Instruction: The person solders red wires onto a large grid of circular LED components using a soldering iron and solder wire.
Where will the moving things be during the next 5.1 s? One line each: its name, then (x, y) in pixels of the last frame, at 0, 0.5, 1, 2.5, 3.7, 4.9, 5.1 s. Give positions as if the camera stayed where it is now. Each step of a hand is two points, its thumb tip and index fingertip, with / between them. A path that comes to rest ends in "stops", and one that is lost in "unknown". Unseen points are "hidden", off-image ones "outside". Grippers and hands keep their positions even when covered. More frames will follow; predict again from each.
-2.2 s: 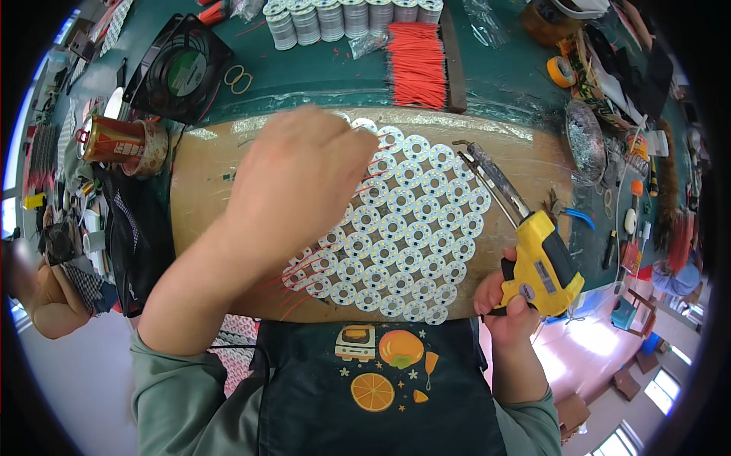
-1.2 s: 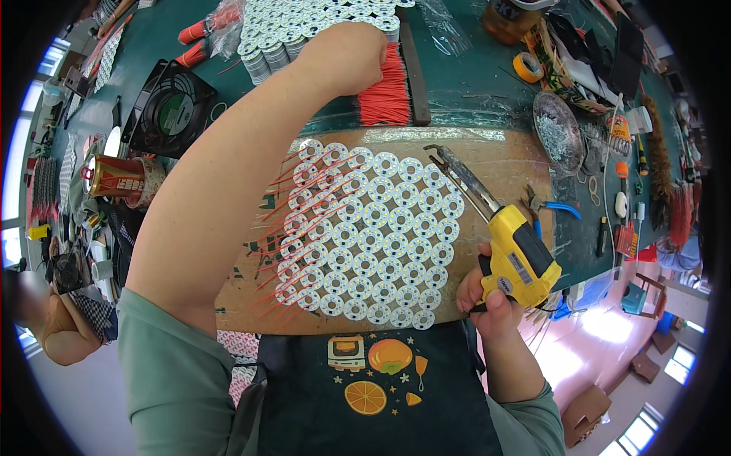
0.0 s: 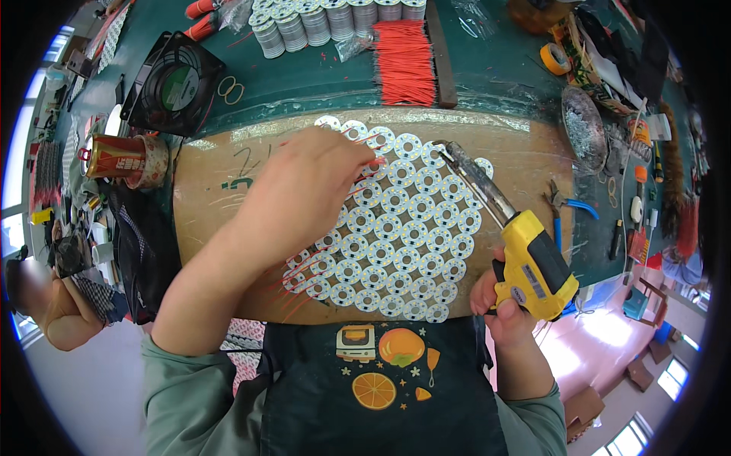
yellow soldering gun: (524, 239) (485, 279) (484, 279) (481, 287) (483, 286) (482, 294) (481, 294)
small bunch of red wires: (372, 164) (366, 210) (367, 213) (356, 230) (358, 229) (368, 241) (368, 240)
left hand: (357, 171)/(366, 157) (341, 215)/(357, 201) (342, 219)/(359, 203) (326, 238)/(347, 222) (333, 242)/(348, 221) (338, 251)/(359, 231) (338, 250)/(358, 231)
right hand: (504, 308)/(495, 241) (452, 337)/(462, 329) (453, 336)/(462, 329) (453, 347)/(456, 335) (458, 345)/(459, 337) (455, 349)/(460, 346) (454, 349)/(459, 345)

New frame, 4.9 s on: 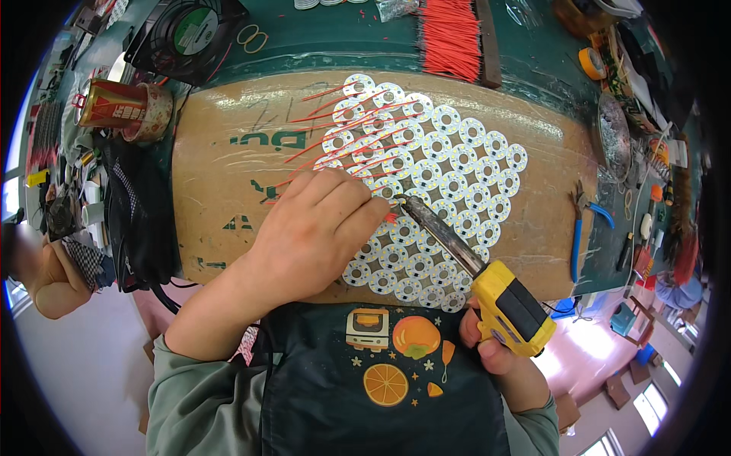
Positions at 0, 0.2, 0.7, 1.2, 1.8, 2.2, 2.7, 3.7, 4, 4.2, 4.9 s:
yellow soldering gun: (497, 286) (496, 286) (498, 285) (499, 283) (505, 257) (504, 255) (485, 288) (488, 283) (496, 285) (498, 286) (490, 296)
panel of round white LED boards: (416, 194) (416, 194) (416, 194) (416, 194) (409, 184) (397, 182) stops
small bunch of red wires: (389, 217) (389, 216) (391, 215) (386, 219) (393, 206) (332, 218) (359, 219) (363, 219) (362, 220) (363, 226) (371, 229)
left hand: (354, 225)/(381, 205) (354, 224)/(380, 204) (355, 224)/(381, 203) (349, 226)/(376, 206) (354, 213)/(385, 193) (308, 237)/(327, 205) (326, 231)/(350, 209) (328, 240)/(351, 209) (330, 238)/(351, 209) (331, 238)/(352, 212) (339, 250)/(360, 223)
right hand: (465, 342)/(468, 338) (464, 342)/(467, 337) (465, 342)/(463, 330) (469, 339)/(466, 326) (477, 342)/(466, 267) (478, 340)/(462, 261) (455, 357)/(457, 335) (456, 341)/(456, 326) (463, 341)/(463, 331) (468, 344)/(466, 330) (462, 352)/(469, 341)

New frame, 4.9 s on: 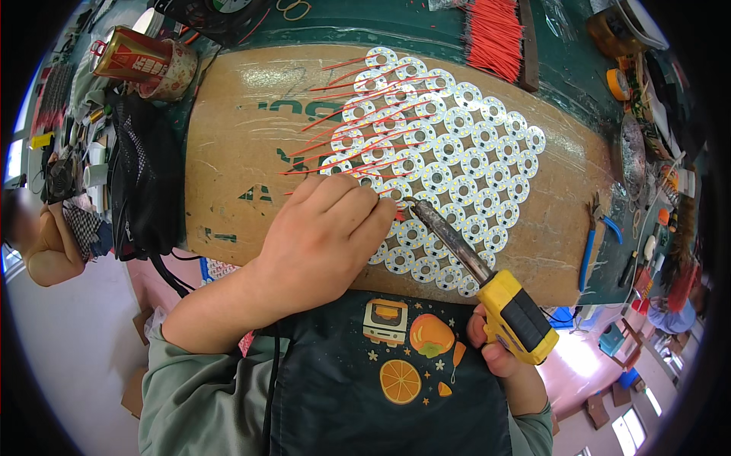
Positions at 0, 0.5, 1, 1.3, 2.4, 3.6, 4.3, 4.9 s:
yellow soldering gun: (503, 295) (500, 294) (498, 297) (510, 302) (492, 306) (499, 310) (499, 311) (495, 317)
small bunch of red wires: (399, 214) (398, 214) (397, 214) (397, 215) (385, 225) (389, 238) (387, 238) (372, 249)
right hand: (471, 349)/(477, 339) (466, 347)/(475, 339) (460, 348)/(472, 343) (462, 363)/(471, 335) (463, 356)/(461, 319) (471, 357)/(477, 348) (471, 360)/(479, 351) (471, 365)/(464, 341)

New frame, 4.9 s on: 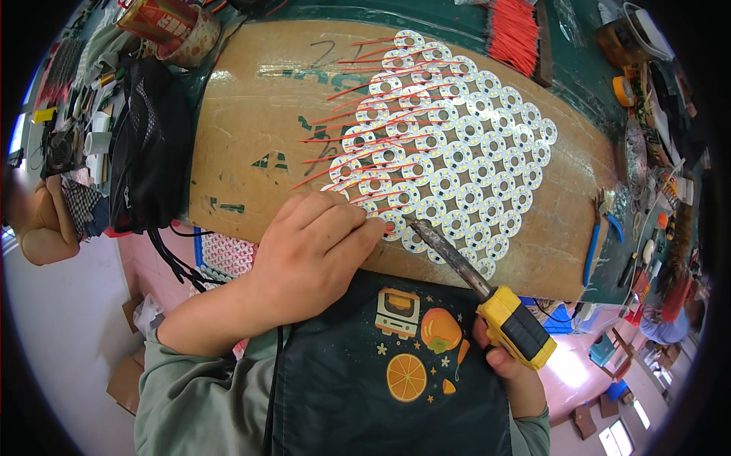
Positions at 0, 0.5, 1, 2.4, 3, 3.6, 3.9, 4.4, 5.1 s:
left hand: (352, 242)/(380, 222) (356, 244)/(380, 223) (356, 246)/(379, 223) (360, 256)/(384, 235) (357, 250)/(379, 233) (364, 246)/(390, 226) (364, 247)/(390, 227) (368, 242)/(391, 226) (367, 257)/(387, 238)
right hand: (481, 356)/(471, 333) (473, 355)/(465, 329) (468, 355)/(460, 321) (473, 359)/(468, 339) (482, 360)/(480, 347) (479, 358)/(481, 347) (473, 356)/(470, 339) (470, 352)/(469, 338) (484, 362)/(485, 352)

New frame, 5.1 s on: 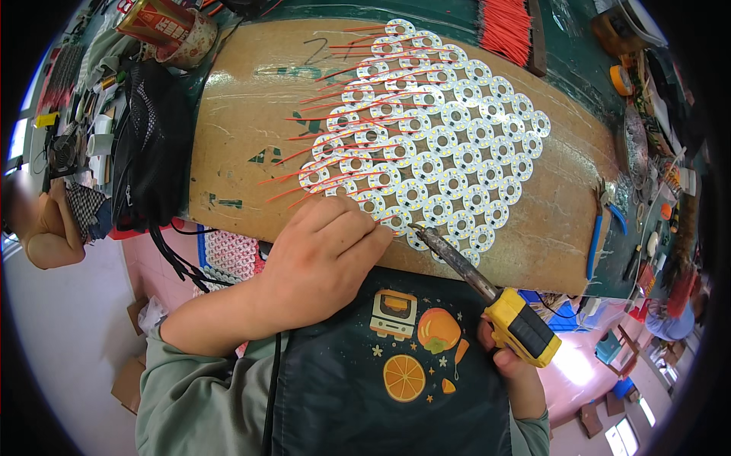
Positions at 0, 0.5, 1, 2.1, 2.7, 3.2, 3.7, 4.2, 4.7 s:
yellow soldering gun: (508, 309) (502, 309) (502, 307) (516, 284) (511, 285) (534, 283) (563, 236) (585, 236) (588, 233)
small bunch of red wires: (392, 233) (392, 232) hidden (411, 194) (408, 194) hidden hidden hidden hidden
right hand: (487, 358)/(487, 347) (479, 356)/(485, 347) (476, 356)/(484, 345) (490, 333)/(480, 311) (489, 333)/(480, 313) (511, 348)/(500, 280) (545, 304)/(527, 231) (566, 300)/(542, 228) (571, 292)/(544, 226)

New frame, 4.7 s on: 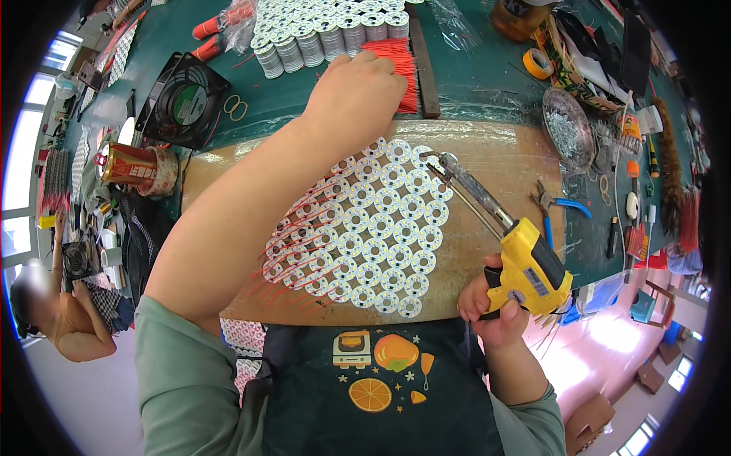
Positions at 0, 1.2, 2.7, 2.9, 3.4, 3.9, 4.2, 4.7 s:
yellow soldering gun: (524, 245) (518, 257) (472, 325) (475, 324) (475, 320) (478, 316) (478, 314) (463, 303)
panel of round white LED boards: (362, 220) (362, 220) (362, 220) (362, 220) (362, 220) (345, 217) stops
thicker bunch of red wires: (403, 87) (354, 200) (349, 283) (350, 283) (333, 286) (309, 289) (277, 282) (333, 255)
left hand: (385, 99)/(383, 95) (330, 197)/(336, 185) (321, 299)/(336, 278) (321, 299)/(337, 278) unknown
right hand: (513, 308)/(482, 252) (506, 321)/(478, 261) (454, 371)/(460, 360) (453, 373)/(465, 363) (459, 368)/(465, 358) (463, 364)/(465, 354) (457, 366)/(462, 353) (441, 360)/(449, 348)

